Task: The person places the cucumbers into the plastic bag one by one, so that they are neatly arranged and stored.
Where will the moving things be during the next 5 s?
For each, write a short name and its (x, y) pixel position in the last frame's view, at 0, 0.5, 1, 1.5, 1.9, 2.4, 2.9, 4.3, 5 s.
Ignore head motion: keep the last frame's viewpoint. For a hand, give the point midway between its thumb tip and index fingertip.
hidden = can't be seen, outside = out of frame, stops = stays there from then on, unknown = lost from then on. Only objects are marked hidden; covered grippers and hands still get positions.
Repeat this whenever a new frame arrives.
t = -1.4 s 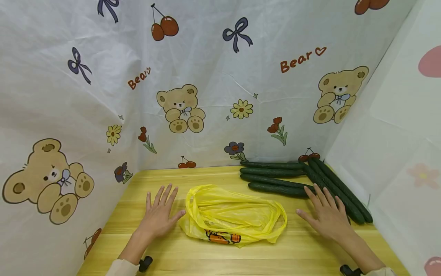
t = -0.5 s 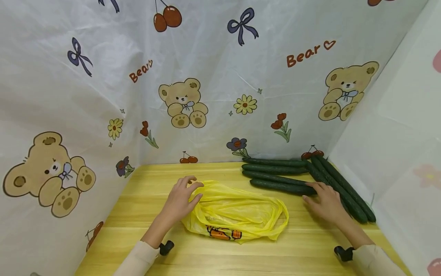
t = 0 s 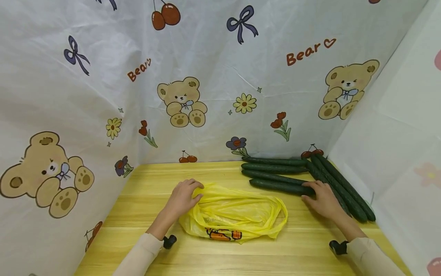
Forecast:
dark green cucumber: (283, 186) (282, 189) (283, 187) (287, 185) (281, 190) (260, 196) (239, 195) (229, 200) (229, 201)
right hand: (306, 191) (302, 192) (304, 190) (312, 189) (306, 191) (285, 194) (260, 193) (255, 197) (264, 196)

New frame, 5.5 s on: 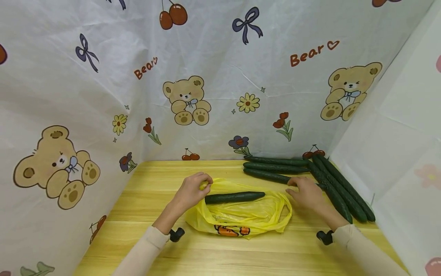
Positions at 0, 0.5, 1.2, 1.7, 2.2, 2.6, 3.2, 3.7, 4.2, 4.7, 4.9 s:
dark green cucumber: (281, 179) (281, 179) (282, 179) (282, 180) (286, 181) (292, 185) (297, 189) (288, 196) (264, 201) (241, 200) (236, 200)
right hand: (290, 189) (306, 184) (304, 183) (305, 186) (310, 185) (321, 190) (327, 195) (317, 200) (295, 202) (273, 199) (267, 198)

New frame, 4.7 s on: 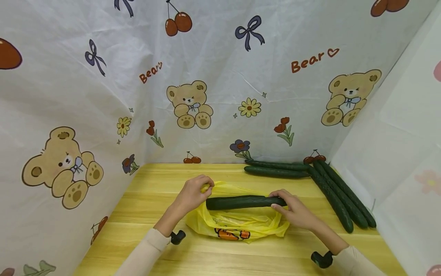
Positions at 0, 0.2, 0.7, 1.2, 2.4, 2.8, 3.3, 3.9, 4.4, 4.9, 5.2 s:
dark green cucumber: (242, 202) (237, 203) (231, 203) (228, 204) (234, 212) stops
right hand: (274, 202) (268, 201) (257, 201) (251, 202) (266, 198) (279, 194) (293, 194) (297, 184) (297, 177) stops

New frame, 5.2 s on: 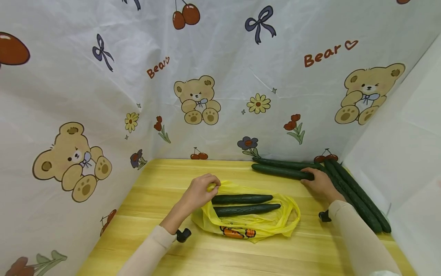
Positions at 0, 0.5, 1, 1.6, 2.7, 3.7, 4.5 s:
dark green cucumber: (285, 172) (283, 172) (284, 172) (292, 179) (305, 195) (257, 198) (235, 198)
right hand: (305, 176) (305, 176) (305, 175) (316, 181) (333, 198) (290, 196) (257, 191)

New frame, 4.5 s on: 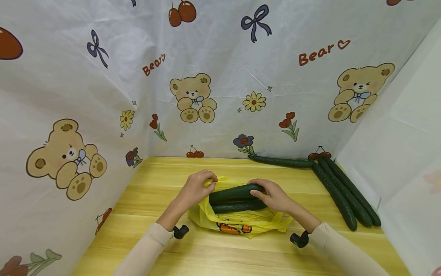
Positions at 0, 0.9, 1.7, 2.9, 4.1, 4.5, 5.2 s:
dark green cucumber: (336, 195) (336, 195) (336, 195) (337, 194) (339, 183) (342, 179) (345, 176)
left hand: (219, 184) (219, 185) (218, 185) (218, 186) (217, 186) (216, 186) (210, 197)
right hand: (253, 188) (260, 190) (303, 196) (351, 211) (362, 191) (368, 189) (374, 189)

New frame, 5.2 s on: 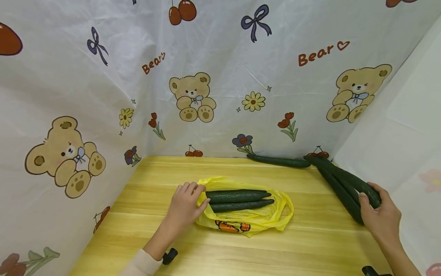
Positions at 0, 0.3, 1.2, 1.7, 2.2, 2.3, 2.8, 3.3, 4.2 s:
dark green cucumber: (342, 176) (338, 176) (315, 187) (283, 193) (256, 197) (251, 198) (236, 202) (234, 205) (237, 213)
left hand: (209, 196) (207, 200) (208, 202) (210, 204) stops
right hand: (371, 189) (363, 188) (345, 194) (319, 195) (289, 195) (283, 195) (260, 196) (256, 203) (261, 210)

